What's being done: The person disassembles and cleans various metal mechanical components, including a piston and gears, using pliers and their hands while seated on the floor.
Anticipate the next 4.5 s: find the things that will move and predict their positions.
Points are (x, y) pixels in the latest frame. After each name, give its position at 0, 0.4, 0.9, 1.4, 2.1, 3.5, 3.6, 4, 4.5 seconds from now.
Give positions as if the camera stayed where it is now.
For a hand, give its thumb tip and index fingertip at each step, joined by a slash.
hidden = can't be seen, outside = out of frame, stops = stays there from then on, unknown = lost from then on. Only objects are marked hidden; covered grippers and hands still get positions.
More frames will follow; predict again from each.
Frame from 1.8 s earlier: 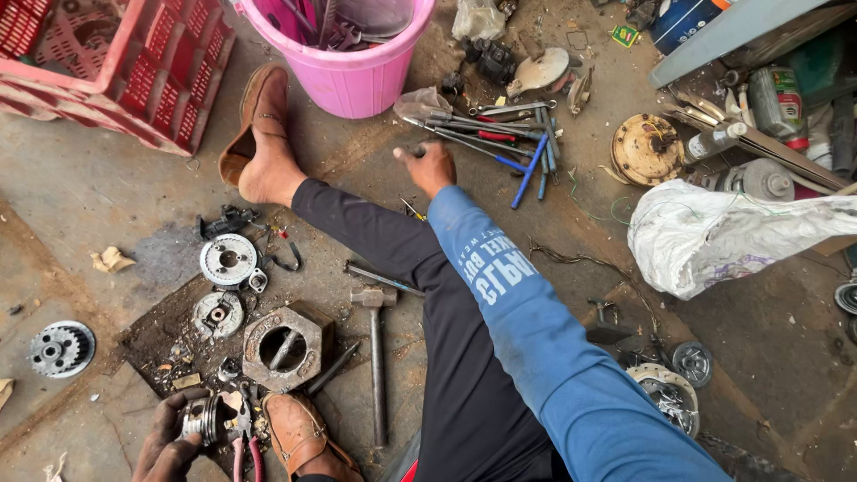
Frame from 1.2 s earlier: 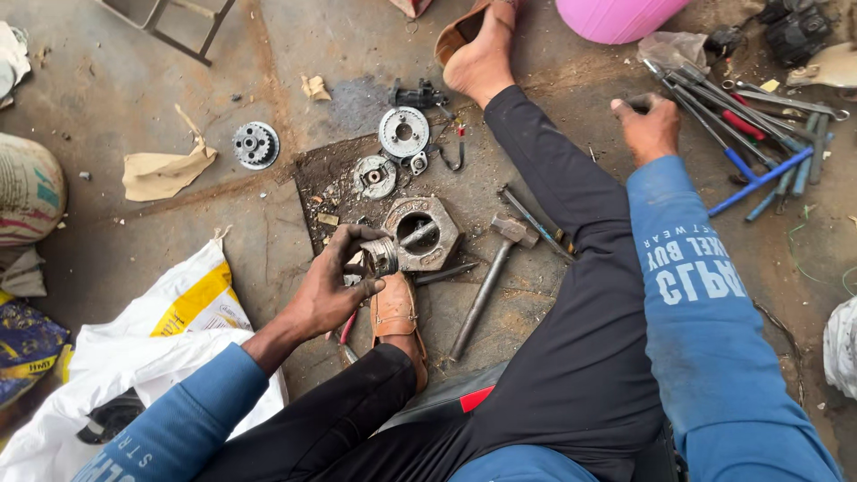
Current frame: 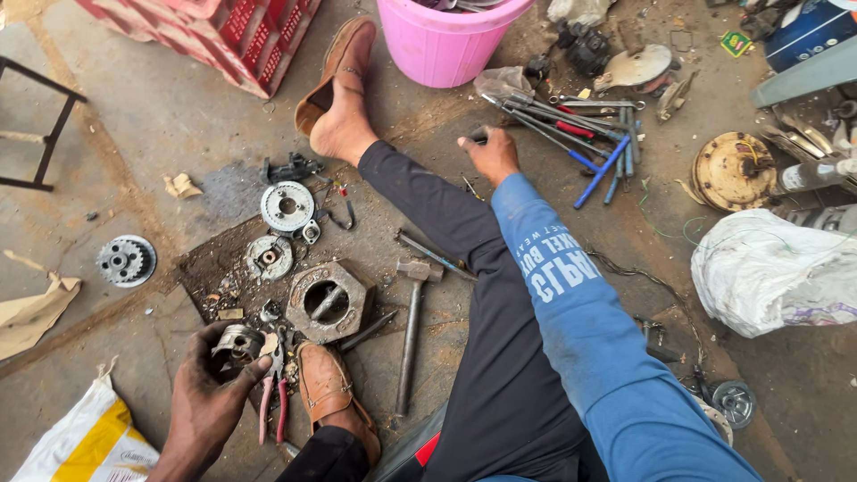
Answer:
metal piston: (236, 349) (235, 349) (239, 324) (316, 304) (413, 325) outside outside outside outside
short dark metal pin: (478, 135) (479, 134) (481, 129) (504, 195) (523, 332) hidden hidden hidden hidden
left hand: (267, 362)/(235, 327) (259, 351)/(232, 331) (257, 340)/(231, 303) (334, 342)/(307, 281) (446, 355)/(400, 289) outside outside outside outside
right hand: (460, 141)/(471, 139) (463, 141)/(474, 141) (464, 135)/(475, 133) (483, 207)/(488, 182) (511, 355)/(513, 304) outside outside outside outside

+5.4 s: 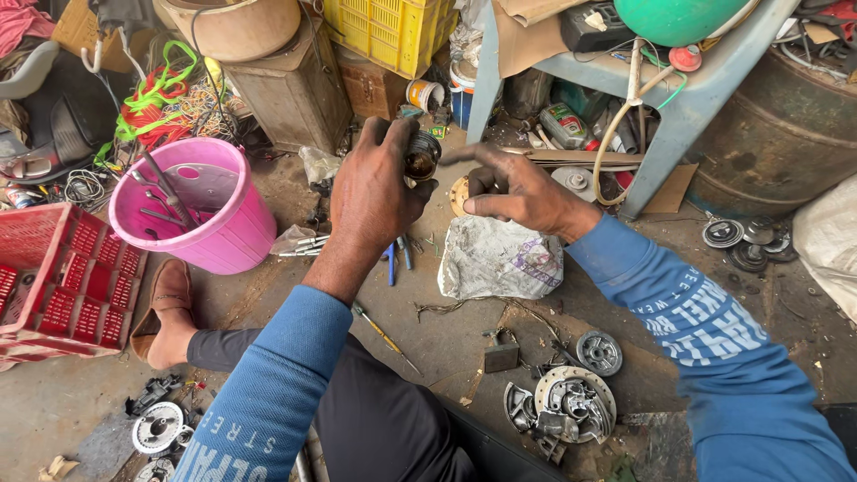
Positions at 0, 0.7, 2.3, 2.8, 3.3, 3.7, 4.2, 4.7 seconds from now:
metal piston: (419, 155) (388, 198) hidden hidden outside outside outside outside
short dark metal pin: hidden hidden (591, 247) (224, 426) outside hidden hidden hidden
left hand: (424, 193)/(410, 122) (396, 233)/(366, 173) unknown
right hand: (470, 208)/(442, 167) (825, 147)/(845, 112) (560, 266)/(605, 237) (222, 446)/(197, 420) outside/(242, 471) outside/(249, 474) outside/(258, 474) outside/(258, 475)

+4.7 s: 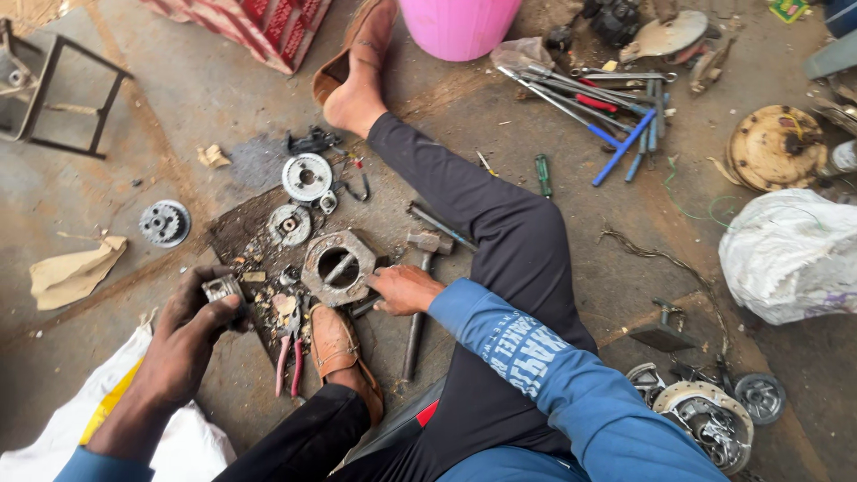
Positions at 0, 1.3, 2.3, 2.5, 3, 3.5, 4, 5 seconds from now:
metal piston: (224, 295) (227, 318) (256, 315) (255, 314) (255, 315) (243, 322) (252, 320) (261, 315)
short dark metal pin: hidden (355, 281) hidden hidden (293, 290) (277, 304) (287, 301) (293, 295)
left hand: (235, 300)/(236, 277) (258, 339)/(234, 285) (289, 337)/(264, 294) (288, 340)/(255, 293) (271, 348)/(240, 288) (273, 341)/(232, 296) (281, 343)/(241, 295) (281, 345)/(254, 292)
right hand: (378, 309)/(374, 284) (346, 299)/(338, 273) (276, 317)/(240, 294) (278, 316)/(244, 289) (274, 312)/(274, 278) (267, 324)/(261, 290) (275, 320)/(268, 285) (278, 312)/(281, 276)

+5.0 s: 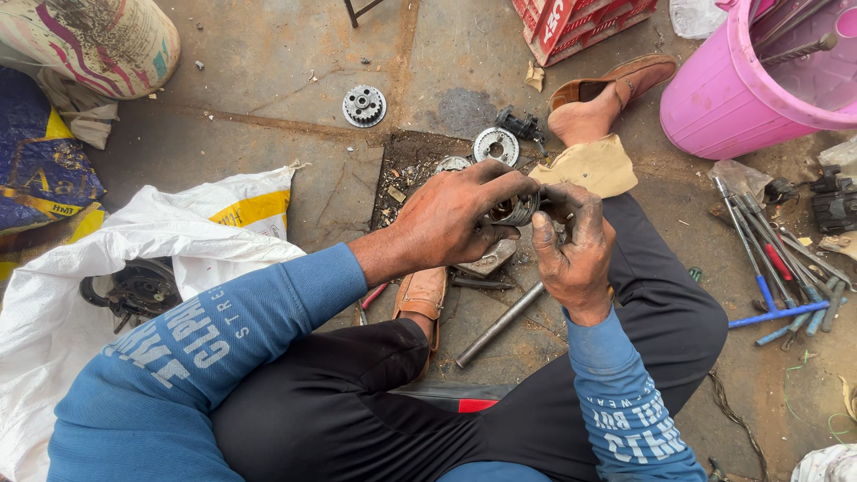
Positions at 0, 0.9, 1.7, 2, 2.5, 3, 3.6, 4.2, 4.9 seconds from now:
metal piston: (513, 206) (529, 217) (525, 212) (517, 208) (515, 217) (514, 222) (518, 223) (523, 215) (511, 223)
short dark metal pin: (554, 212) (566, 224) (569, 224) (579, 250) hidden hidden (555, 226) (550, 233) (547, 226)
left hand: (499, 239)/(532, 186) (515, 251)/(550, 186) (528, 244)/(532, 186) (524, 236)/(516, 191) (520, 240)/(504, 203) (515, 248)/(499, 212) (516, 248)/(505, 202) (518, 244)/(521, 186) (503, 249)/(505, 200)
right hand: (535, 215)/(553, 191) (537, 247)/(564, 193) (540, 238)/(565, 206) (553, 229)/(562, 218) (543, 231)/(547, 216) (540, 232)/(547, 217) (552, 231)/(554, 217) (544, 235)/(548, 222) (547, 213)/(551, 215)

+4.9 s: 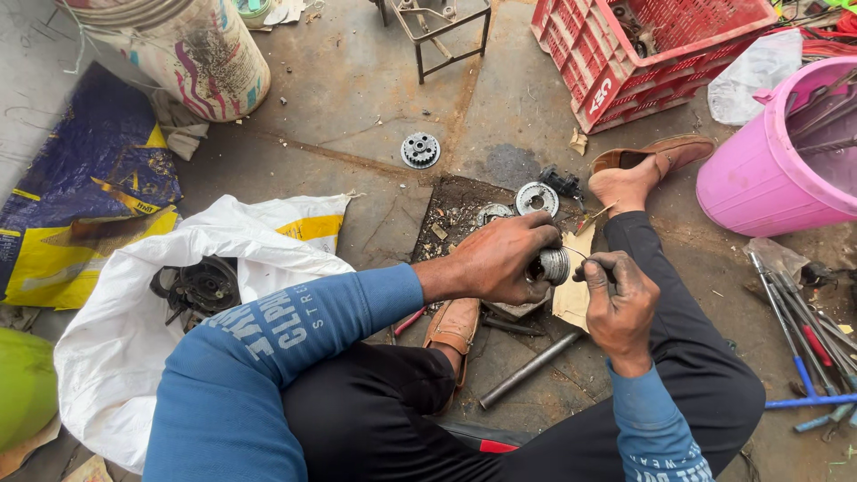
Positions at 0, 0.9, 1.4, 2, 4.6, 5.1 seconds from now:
metal piston: (550, 265) (570, 264) (569, 230) (547, 223) hidden hidden
short dark metal pin: (584, 273) (595, 261) (583, 276) (698, 127) hidden hidden
left hand: (540, 287)/(548, 243) (552, 267)/(574, 244) (551, 249)/(563, 229) (554, 240)/(550, 191) outside unknown
right hand: (586, 260)/(589, 263) (585, 256)/(580, 264) (566, 274)/(563, 280) (722, 102)/(712, 96) unknown

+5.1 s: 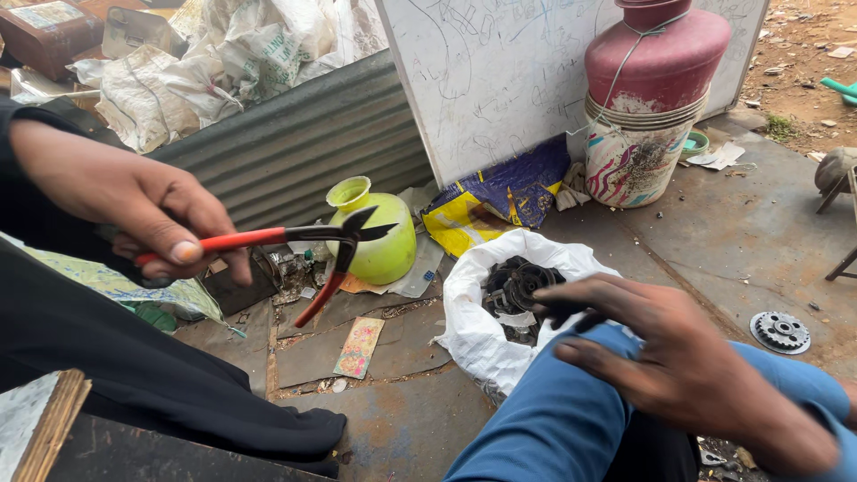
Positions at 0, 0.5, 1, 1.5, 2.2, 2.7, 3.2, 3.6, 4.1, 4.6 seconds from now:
red-handled cutting pliers: (328, 242) (364, 250) outside outside outside outside outside outside outside outside
left hand: (196, 262)/(236, 278) (832, 336)/(841, 315) outside outside outside outside outside outside outside outside
right hand: (566, 362)/(548, 301) (386, 303)/(374, 302) outside outside outside outside outside outside outside outside

